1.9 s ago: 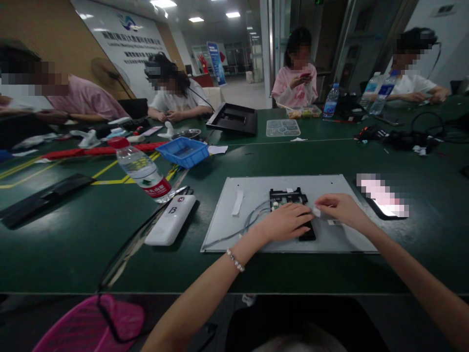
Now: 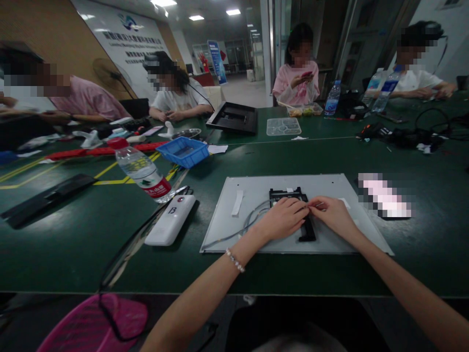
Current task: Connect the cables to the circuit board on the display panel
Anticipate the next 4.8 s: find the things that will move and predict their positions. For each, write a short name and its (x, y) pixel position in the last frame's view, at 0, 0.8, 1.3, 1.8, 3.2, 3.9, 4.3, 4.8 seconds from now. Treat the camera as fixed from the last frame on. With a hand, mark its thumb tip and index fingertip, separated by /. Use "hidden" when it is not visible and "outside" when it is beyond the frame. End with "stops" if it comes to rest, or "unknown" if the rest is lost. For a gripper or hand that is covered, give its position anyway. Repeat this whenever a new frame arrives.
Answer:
long white tape strip: (237, 202) (237, 202) (238, 203) (240, 203) (247, 214) stops
left hand: (304, 221)/(309, 214) (304, 220)/(309, 214) (276, 198)/(283, 184) (238, 206)/(242, 193) (251, 209)/(251, 210) (247, 210)/(252, 204) (246, 212)/(252, 212) (249, 223)/(252, 211)
right hand: (311, 208)/(308, 208) (313, 211)/(307, 209) (318, 203)/(311, 202) (315, 206)/(308, 207) (254, 244)/(247, 228) (254, 241)/(251, 234) stops

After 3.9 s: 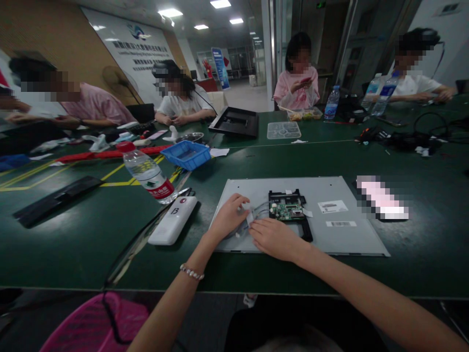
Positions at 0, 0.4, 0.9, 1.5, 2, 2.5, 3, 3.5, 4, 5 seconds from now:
left hand: (247, 211)/(251, 205) (245, 213)/(251, 213) (248, 223)/(251, 212) (249, 224)/(251, 211) (251, 222)/(256, 203) (251, 219)/(259, 214) (251, 219)/(256, 213) (247, 210)/(253, 210) (245, 207)/(249, 208) (250, 212)/(255, 207)
right hand: (253, 241)/(250, 234) (255, 239)/(251, 237) (256, 241)/(250, 236) (254, 249)/(251, 240) (256, 244)/(253, 240) (257, 243)/(253, 241) (258, 242)/(253, 240) (259, 242)/(254, 241) (258, 245)/(252, 241) (315, 215)/(315, 202)

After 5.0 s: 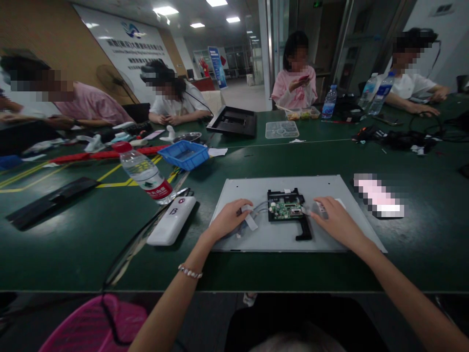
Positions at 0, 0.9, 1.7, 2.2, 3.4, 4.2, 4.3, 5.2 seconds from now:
long white tape strip: (250, 221) hidden (218, 203) stops
small white tape piece: (307, 211) (307, 210) (334, 200) stops
left hand: (249, 211)/(254, 206) (234, 200)/(235, 191) (253, 218)/(260, 204) stops
right hand: (314, 213)/(314, 201) (317, 212)/(307, 209) (281, 195)/(277, 180) (278, 195)/(272, 189) (290, 192)/(286, 192) (281, 203)/(272, 197) (281, 203)/(272, 198) (297, 189)/(290, 191)

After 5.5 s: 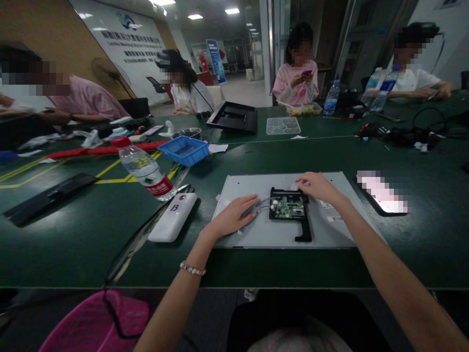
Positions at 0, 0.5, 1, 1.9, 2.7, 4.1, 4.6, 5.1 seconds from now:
small white tape piece: (294, 186) (292, 186) (315, 184) hidden (314, 186) stops
left hand: (255, 215)/(262, 200) (256, 214)/(262, 200) (256, 214)/(262, 201) (252, 207)/(257, 206) (255, 203)/(259, 197) (283, 220)/(282, 181) (282, 219)/(281, 181) unknown
right hand: (299, 185)/(295, 184) (296, 186)/(290, 186) (320, 179)/(315, 178) (300, 186)/(298, 186) (317, 187)/(314, 184) (312, 189)/(307, 184) (316, 185)/(311, 182) (314, 189)/(310, 186)

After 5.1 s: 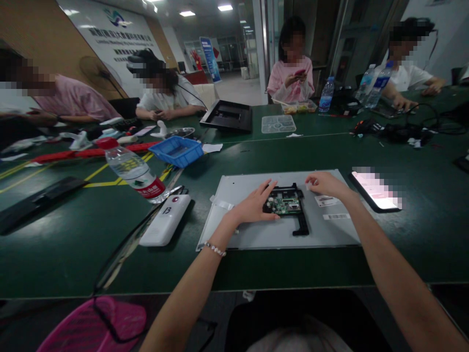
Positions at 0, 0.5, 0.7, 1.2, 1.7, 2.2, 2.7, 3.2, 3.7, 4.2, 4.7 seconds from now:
small white tape piece: hidden hidden hidden hidden hidden (331, 196) (334, 195) (334, 196) (325, 193) (310, 196) (294, 191)
small white tape piece: (307, 185) (309, 190) (306, 194) (304, 205) stops
right hand: (310, 187)/(306, 185) (310, 186)/(308, 187) (309, 192)/(308, 192) (305, 205)/(305, 205) (304, 206)/(306, 207) (327, 191)/(325, 189) (332, 195)/(329, 194) (335, 197)/(332, 197) (326, 193)/(320, 189) (315, 197)/(309, 195) (289, 184)/(283, 185)

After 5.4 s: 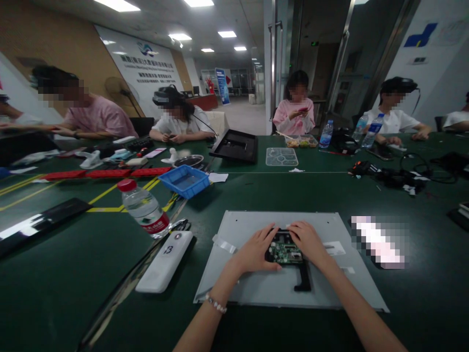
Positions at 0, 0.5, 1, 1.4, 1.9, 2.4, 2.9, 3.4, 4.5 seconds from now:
long white tape strip: (224, 244) (224, 244) (224, 244) (228, 244) (232, 244) (234, 240) (255, 258) stops
left hand: (281, 272)/(280, 228) (283, 271)/(280, 227) (282, 273)/(281, 228) (243, 227)/(241, 214) (230, 238)/(229, 229) (230, 235)/(233, 229) (251, 249)/(255, 239) (250, 251)/(254, 234) (252, 252)/(255, 248)
right hand: (292, 232)/(286, 230) (294, 231)/(287, 226) (293, 230)/(289, 228) (291, 234)/(289, 231) (295, 232)/(291, 231) (295, 234)/(290, 233) (280, 254)/(272, 247) (264, 295)/(255, 276) (261, 307)/(260, 290)

